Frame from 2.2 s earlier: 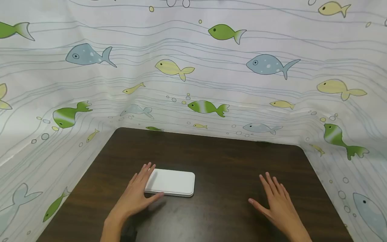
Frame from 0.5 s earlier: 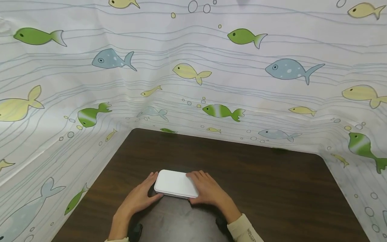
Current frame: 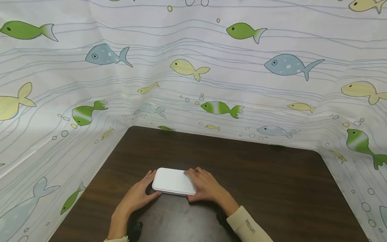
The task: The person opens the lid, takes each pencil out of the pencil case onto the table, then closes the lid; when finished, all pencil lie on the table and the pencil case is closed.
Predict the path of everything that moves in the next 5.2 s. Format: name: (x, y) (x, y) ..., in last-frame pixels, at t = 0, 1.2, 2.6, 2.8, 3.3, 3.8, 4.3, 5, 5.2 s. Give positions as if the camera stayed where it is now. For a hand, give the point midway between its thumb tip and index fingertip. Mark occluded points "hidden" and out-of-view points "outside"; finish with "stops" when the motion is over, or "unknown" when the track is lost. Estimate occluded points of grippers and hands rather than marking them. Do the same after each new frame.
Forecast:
white pencil case with hinged lid: (174, 182) (176, 180) (180, 164) stops
right hand: (182, 186) (183, 184) (197, 160) (198, 154) (199, 153) (194, 154) (186, 177) (187, 183) (187, 184)

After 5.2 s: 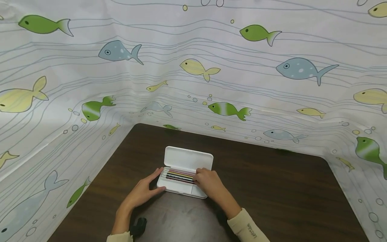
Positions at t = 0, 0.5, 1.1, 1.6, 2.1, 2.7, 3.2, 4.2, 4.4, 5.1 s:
dark green pencil: (184, 176) (184, 176) (186, 175) (216, 171) (260, 174) (262, 182) (262, 185) stops
right hand: (191, 184) (192, 184) (194, 179) (226, 176) (271, 183) (272, 190) (270, 194) (271, 182) (266, 177) (200, 171)

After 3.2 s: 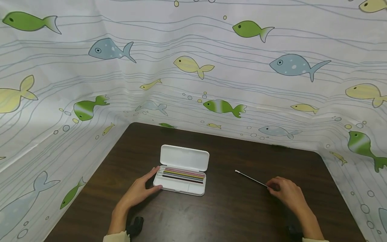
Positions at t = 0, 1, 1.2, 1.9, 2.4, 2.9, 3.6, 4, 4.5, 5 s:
right hand: (265, 190) (266, 178) (261, 174) (196, 169) (189, 174) (189, 178) (188, 179) (187, 180) (186, 178) (190, 172)

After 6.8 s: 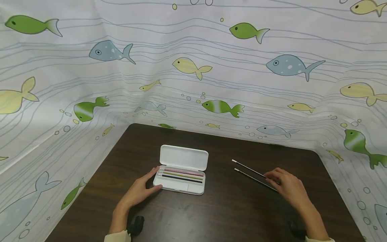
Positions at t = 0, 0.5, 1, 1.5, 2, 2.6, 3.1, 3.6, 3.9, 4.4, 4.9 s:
dark green pencil: (255, 171) (254, 180) (255, 183) (255, 183) (254, 183) (251, 184) stops
right hand: (264, 181) (262, 189) (262, 192) (262, 193) (262, 193) (267, 185) (244, 175) (200, 171) (193, 172) (189, 177) (189, 179)

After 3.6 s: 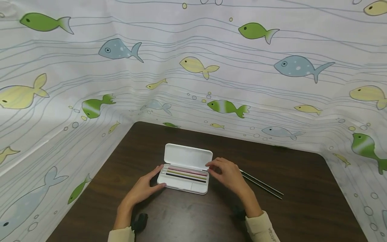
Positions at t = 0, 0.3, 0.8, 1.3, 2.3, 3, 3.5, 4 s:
yellow pencil: (186, 173) (186, 173) (186, 173) (186, 173) (185, 171) (191, 168) (240, 165) (269, 171)
right hand: (205, 171) (197, 171) (193, 177) (193, 178) (192, 175) (203, 173) (252, 173) (281, 181)

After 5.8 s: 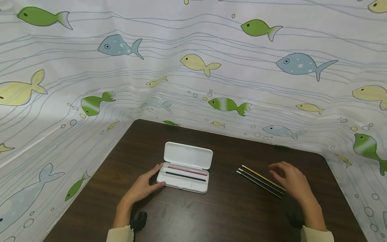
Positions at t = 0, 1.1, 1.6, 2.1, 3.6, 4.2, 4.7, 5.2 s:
red pencil: (186, 171) (184, 170) (183, 169) (189, 168) (268, 169) (267, 173) (261, 169) (261, 169)
right hand: (269, 173) (190, 175) (188, 174) (194, 173) (275, 176) (272, 179) (272, 175) (252, 160)

